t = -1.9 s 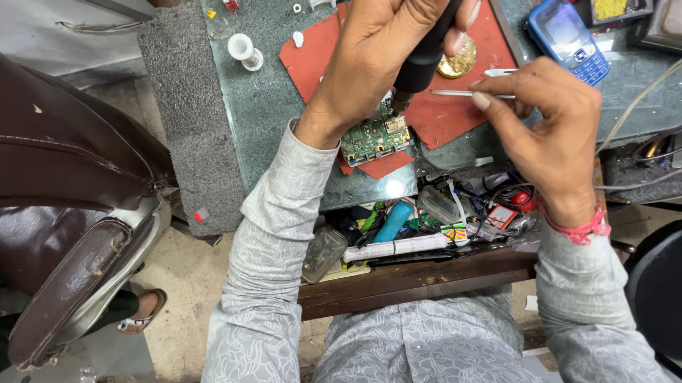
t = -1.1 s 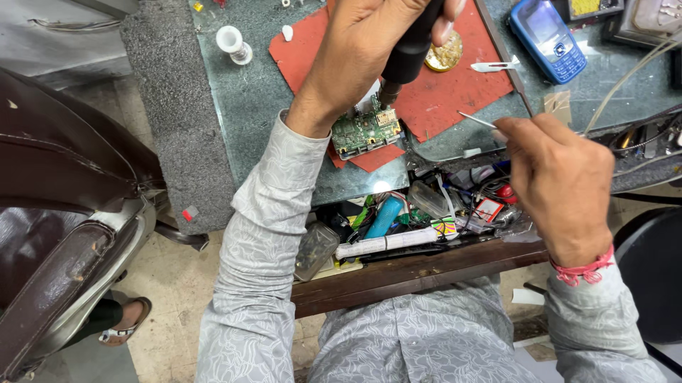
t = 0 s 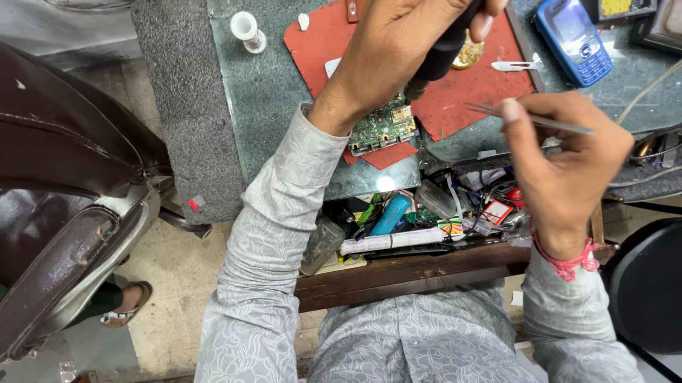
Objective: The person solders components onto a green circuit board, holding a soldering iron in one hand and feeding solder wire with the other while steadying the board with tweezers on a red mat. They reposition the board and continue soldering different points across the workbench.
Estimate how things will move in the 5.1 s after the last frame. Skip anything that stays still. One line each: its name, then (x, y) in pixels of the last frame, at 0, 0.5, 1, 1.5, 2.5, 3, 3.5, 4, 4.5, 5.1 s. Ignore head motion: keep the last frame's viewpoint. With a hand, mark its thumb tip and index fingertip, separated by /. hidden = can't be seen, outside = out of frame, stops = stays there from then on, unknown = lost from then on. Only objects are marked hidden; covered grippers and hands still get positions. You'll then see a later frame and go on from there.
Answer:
black hot-air soldering gun: (442, 48) (441, 49) (443, 50) (442, 49) (442, 49) (443, 50) (435, 52) (433, 56) (434, 60) (445, 60)
metal tweezers: (530, 118) (509, 108) (499, 94) (483, 98) stops
left hand: outside/(485, 19) outside/(483, 19) outside/(485, 18) outside/(486, 15) outside/(485, 14) outside/(487, 14) outside/(478, 18) outside/(475, 22) outside/(478, 35) outside/(483, 34)
right hand: (515, 105)/(516, 108) (498, 115)/(502, 105) (487, 93)/(497, 86) (470, 97)/(481, 89) stops

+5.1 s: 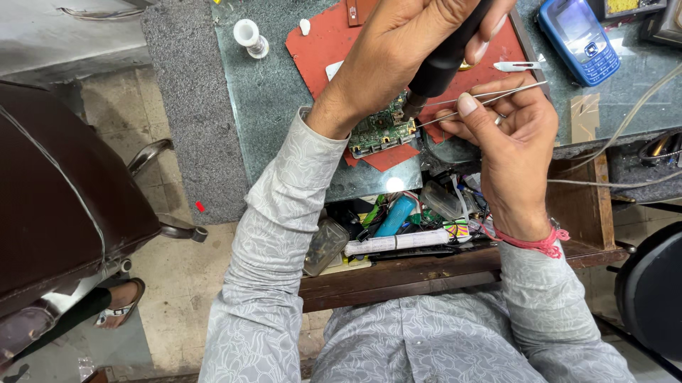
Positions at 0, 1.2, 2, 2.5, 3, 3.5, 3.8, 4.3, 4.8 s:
black hot-air soldering gun: (440, 64) (433, 64) (440, 55) (439, 56) (434, 56) (436, 57) (434, 55) (432, 55) (431, 45)
metal tweezers: (481, 99) (481, 99) (481, 99) (480, 100) (486, 110) (518, 122) (464, 147) (450, 146) (509, 70)
green circuit board: (380, 126) (380, 126) (380, 126) (380, 126) (380, 126) (380, 126) (380, 126) (381, 124) (397, 108)
left hand: outside/(479, 37) outside/(473, 35) outside/(482, 17) outside/(481, 21) outside/(470, 31) outside/(481, 24) outside/(484, 17) outside/(483, 14) outside/(452, 30)
right hand: (468, 101)/(478, 90) (466, 101)/(477, 93) (465, 101)/(478, 92) (466, 99)/(479, 92) (479, 100)/(493, 105) (500, 108)/(489, 93) (416, 149)/(442, 140) (404, 146)/(431, 143) (470, 73)/(490, 54)

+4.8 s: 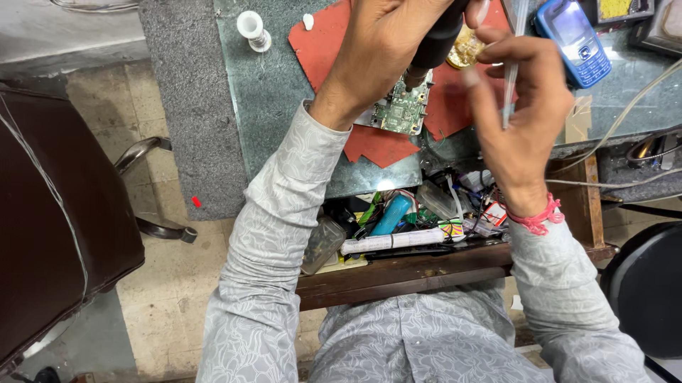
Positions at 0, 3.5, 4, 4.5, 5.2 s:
black hot-air soldering gun: (438, 38) hidden hidden (454, 26) outside
metal tweezers: (513, 66) (493, 101) (491, 102) (489, 101) (525, 114)
right hand: (474, 68)/(494, 50) (464, 101)/(464, 88) (461, 100)/(462, 88) (462, 101)/(462, 91) (502, 107)/(499, 98)

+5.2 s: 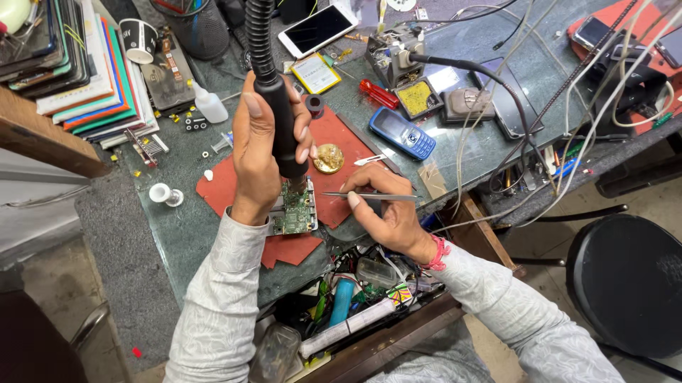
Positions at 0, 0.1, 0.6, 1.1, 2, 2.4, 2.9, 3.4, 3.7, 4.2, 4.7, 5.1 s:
black hot-air soldering gun: (280, 128) (281, 127) (282, 125) (287, 135) (299, 155) stops
metal tweezers: (371, 197) (372, 197) (368, 204) (370, 195) (355, 195) (351, 194) (349, 194) (347, 195) (349, 194) (354, 191) (349, 194) (348, 194)
left hand: (246, 94)/(291, 98) (246, 94)/(292, 98) (247, 97)/(292, 97) (257, 100)/(296, 103) (297, 130)/(312, 137) (300, 132)/(311, 143) (298, 129)/(314, 137) (297, 129)/(313, 138) (296, 131)/(310, 145) (298, 132)/(311, 145) stops
right hand: (353, 198)/(348, 192) (354, 197)/(348, 190) (352, 200)/(344, 190) (351, 195)/(340, 188) (335, 198)/(331, 190) (332, 199)/(327, 192) (329, 199)/(323, 190) (330, 199)/(322, 190) (331, 197)/(327, 191) (336, 197)/(332, 191) (331, 199)/(326, 194) (330, 199)/(326, 193)

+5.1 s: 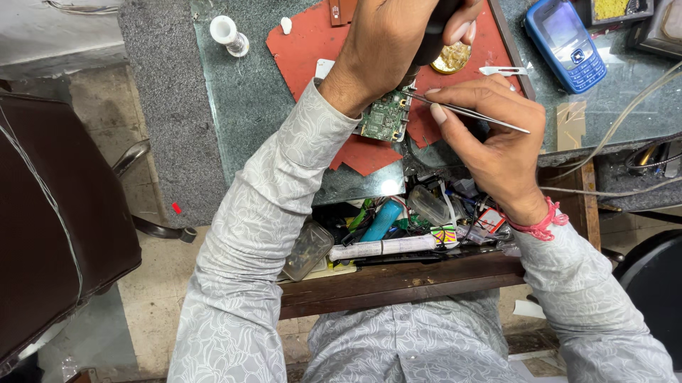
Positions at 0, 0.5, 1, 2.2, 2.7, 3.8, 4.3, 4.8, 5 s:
metal tweezers: (467, 112) (467, 114) (465, 111) (471, 112) (469, 112) (485, 113) (485, 119) stops
left hand: outside/(456, 19) outside/(457, 21) outside/(456, 19) outside/(461, 19) outside/(464, 18) (456, 6)/(457, 22) (444, 6)/(437, 21) (449, 0)/(448, 27) (454, 1)/(456, 30)
right hand: (439, 111)/(436, 101) (438, 112)/(436, 102) (438, 110)/(436, 101) (442, 110)/(439, 101) (441, 109)/(438, 100) (451, 109)/(452, 104) (450, 115)/(456, 107) (450, 117)/(458, 112) (456, 116)/(455, 105)

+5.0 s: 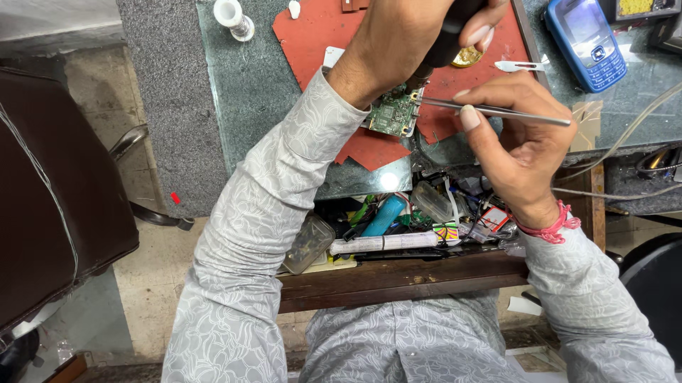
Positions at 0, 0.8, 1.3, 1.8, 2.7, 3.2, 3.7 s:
right hand: (469, 111)/(468, 99) (456, 111)/(461, 104) (453, 112)/(456, 105) stops

